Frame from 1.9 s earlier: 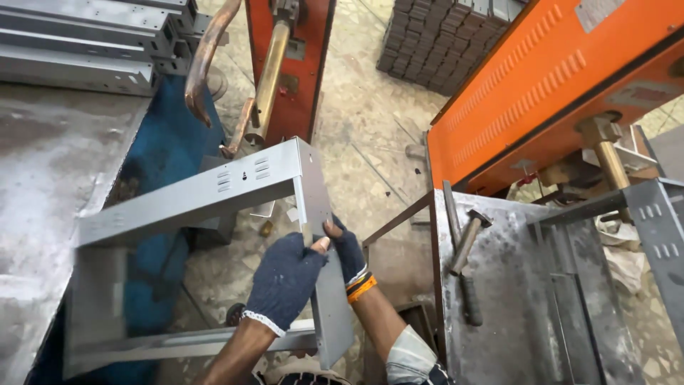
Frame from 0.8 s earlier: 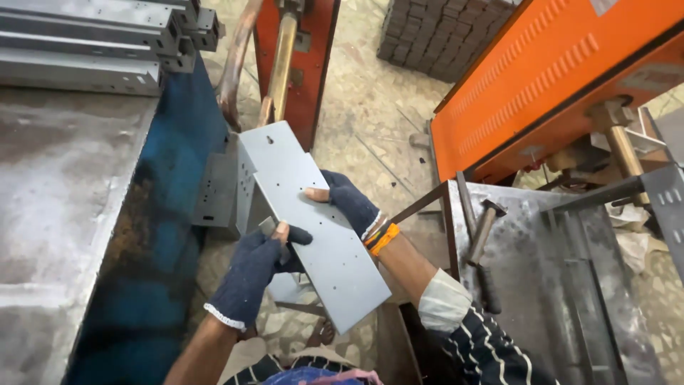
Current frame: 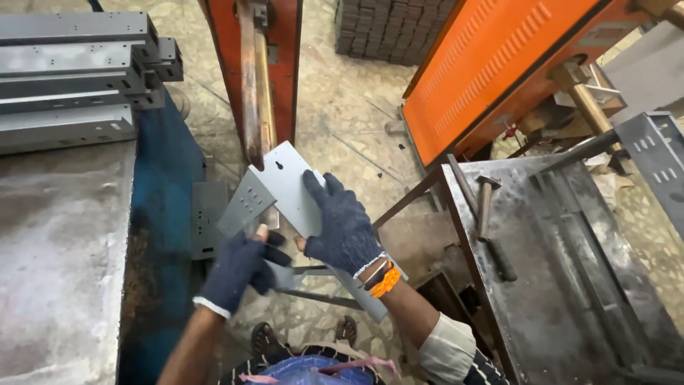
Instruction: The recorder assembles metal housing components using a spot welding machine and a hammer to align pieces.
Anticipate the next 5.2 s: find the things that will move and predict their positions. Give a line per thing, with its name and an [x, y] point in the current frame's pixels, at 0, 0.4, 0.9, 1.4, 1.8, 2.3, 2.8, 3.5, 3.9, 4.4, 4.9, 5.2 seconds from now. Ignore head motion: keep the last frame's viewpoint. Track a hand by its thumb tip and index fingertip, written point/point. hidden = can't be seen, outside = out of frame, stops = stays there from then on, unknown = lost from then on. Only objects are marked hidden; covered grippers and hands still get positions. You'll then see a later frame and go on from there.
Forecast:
grey sheet-metal housing frame: [305, 230] [296, 231] [293, 229] [293, 228] [294, 228] [289, 227] stops
small flat metal strip: [254, 227] [230, 206] [220, 215] [222, 200] [222, 190] [217, 197] [196, 202] [226, 187] [231, 180] [246, 185] stops
left hand: [266, 227]/[288, 254] [234, 224]/[240, 203] [228, 220]/[236, 227] [227, 213]/[227, 192] [226, 198]/[227, 205] [222, 200]/[222, 196] [200, 201]/[198, 191] [229, 191]/[229, 176] [237, 185]/[241, 173] [259, 189]/[252, 165] stops
right hand: [300, 243]/[310, 170] [296, 245]/[306, 173] [296, 245]/[302, 169] [298, 248]/[301, 171] [298, 248]/[301, 172] [298, 247]/[302, 170] [297, 247]/[302, 170] [299, 249]/[302, 170] [296, 246]/[301, 171] [290, 242]/[302, 174] [285, 239]/[303, 175] [283, 237]/[302, 172]

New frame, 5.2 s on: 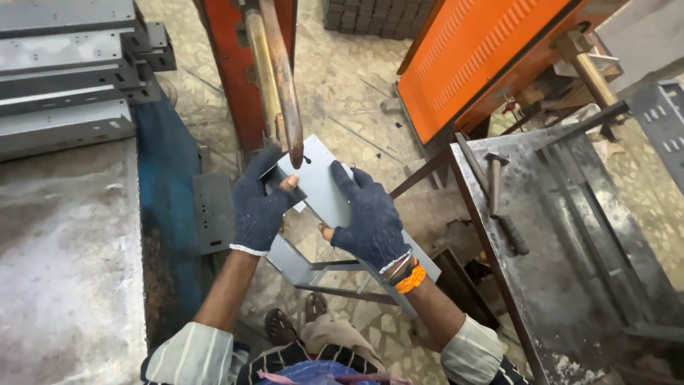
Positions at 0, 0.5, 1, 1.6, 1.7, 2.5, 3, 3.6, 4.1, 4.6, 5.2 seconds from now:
small flat metal strip: [280, 175] [275, 176] [267, 177] [269, 172] [268, 170] [271, 173] [287, 190] stops
left hand: [295, 180]/[284, 153] [291, 179]/[265, 142] [275, 178]/[271, 155] [274, 170]/[263, 151] [276, 172]/[263, 153] [282, 175]/[270, 154] [302, 206]/[277, 159] [314, 194]/[277, 162] [312, 195]/[277, 165] [308, 196]/[279, 164] [303, 196]/[278, 170]

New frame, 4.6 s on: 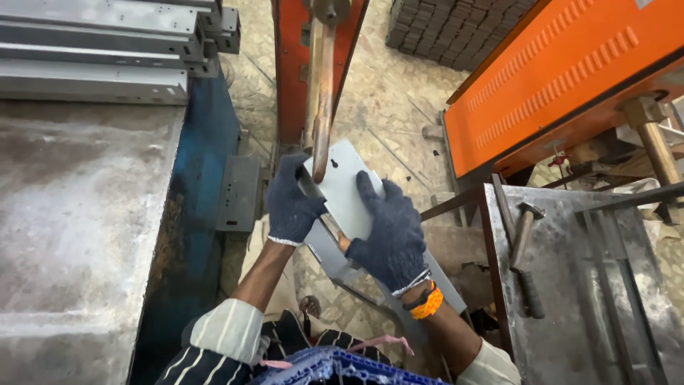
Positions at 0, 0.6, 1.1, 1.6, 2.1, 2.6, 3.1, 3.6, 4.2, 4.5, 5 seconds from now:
grey sheet-metal housing frame: [351, 227] [348, 225] [351, 225] [352, 216] [351, 214] [352, 215] [366, 219] [372, 220] [370, 226] [362, 229] [353, 240]
small flat metal strip: [310, 184] [309, 187] [308, 187] [306, 176] [306, 173] [308, 172] [318, 188] [322, 195] [321, 204] [319, 193] [320, 193]
left hand: [327, 196]/[307, 159] [322, 195]/[305, 164] [331, 197]/[303, 164] [329, 185]/[298, 151] [330, 192]/[300, 148] [324, 191]/[300, 154] [338, 202]/[307, 166] [346, 200]/[307, 169] [342, 210]/[304, 180] [337, 210]/[306, 171] [336, 205]/[317, 166]
right hand: [341, 238]/[364, 174] [341, 239]/[362, 174] [341, 239]/[361, 174] [339, 228]/[361, 163] [337, 227]/[360, 161] [343, 226]/[364, 159] [359, 233]/[368, 168] [364, 236]/[369, 171] [367, 242]/[370, 180] [355, 243]/[370, 178] [339, 248]/[378, 183]

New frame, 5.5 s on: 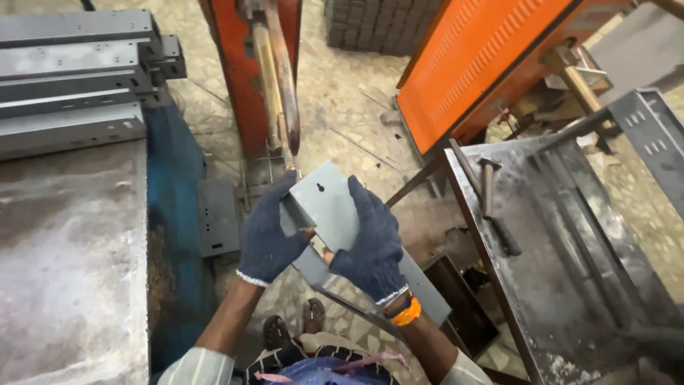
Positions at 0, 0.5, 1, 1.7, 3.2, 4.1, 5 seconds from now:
grey sheet-metal housing frame: [342, 241] [351, 268] [361, 240] [310, 250] [301, 265] [260, 295] [251, 251]
small flat metal strip: [296, 212] [288, 231] [270, 196] [359, 197] hidden [225, 212] [210, 168]
left hand: [314, 221]/[288, 176] [285, 241]/[287, 230] [269, 209]/[271, 221] [356, 220]/[349, 222] [201, 223]/[202, 231] [213, 229]/[225, 238] [194, 183]/[204, 186]
right hand: [328, 251]/[358, 178] [333, 281]/[357, 207] [420, 270]/[459, 176] [375, 263]/[381, 222] [343, 271]/[347, 263] [310, 245]/[314, 199] [286, 206]/[295, 150]

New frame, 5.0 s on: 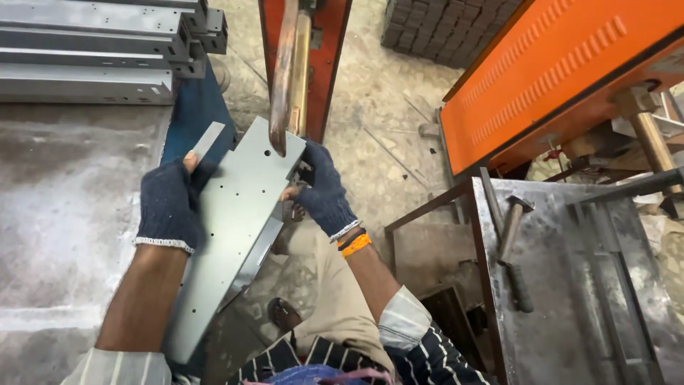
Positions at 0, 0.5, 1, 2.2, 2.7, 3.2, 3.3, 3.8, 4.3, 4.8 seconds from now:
grey sheet-metal housing frame: [230, 235] [235, 232] [229, 226] [238, 226] [242, 227] [241, 228] [241, 228] [238, 233] stops
small flat metal strip: [206, 142] [227, 153] [257, 210] [302, 144] [299, 140] [294, 163] [294, 166] [294, 171] [293, 172] [295, 184]
left hand: [187, 154]/[197, 159] [218, 179]/[226, 178] [236, 217]/[243, 198] [254, 169]/[244, 143] [253, 172]/[241, 151] [253, 172]/[236, 148] [254, 173]/[243, 145] [253, 176]/[239, 147] [253, 177]/[242, 156] [255, 178]/[246, 154]
right hand: [276, 197]/[298, 140] [280, 198]/[300, 141] [256, 214]/[259, 203] [303, 145]/[293, 136] [295, 174]/[295, 130] [271, 179]/[295, 138] [272, 180]/[294, 141] [271, 182]/[295, 143] [272, 187]/[294, 144] [297, 160]/[290, 150]

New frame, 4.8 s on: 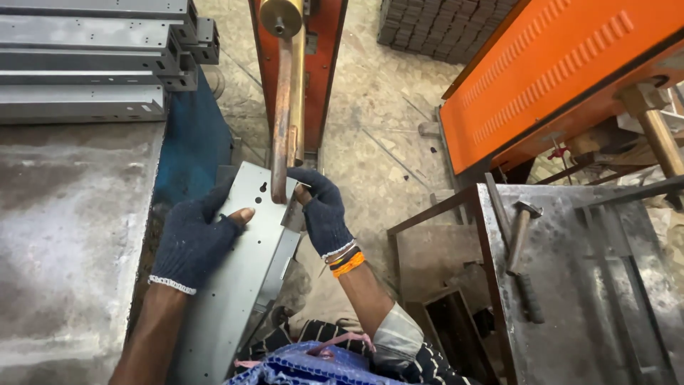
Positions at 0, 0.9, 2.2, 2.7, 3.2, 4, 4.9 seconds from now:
grey sheet-metal housing frame: [235, 273] [230, 273] [231, 271] [232, 257] [236, 245] [207, 235] [200, 241]
small flat metal strip: [293, 211] [295, 213] [294, 210] [299, 193] [303, 195] [286, 210] [279, 218]
left hand: [249, 212]/[239, 184] [251, 213]/[233, 183] [249, 208]/[235, 176] [254, 185]/[244, 159] [259, 180]/[250, 160] [246, 164]/[229, 171] [246, 167]/[228, 175]
right hand: [295, 185]/[287, 174] [274, 223]/[297, 177] [279, 216]/[297, 175] [284, 201]/[304, 158] [286, 205]/[312, 160] [293, 220]/[305, 181] [291, 225]/[301, 183]

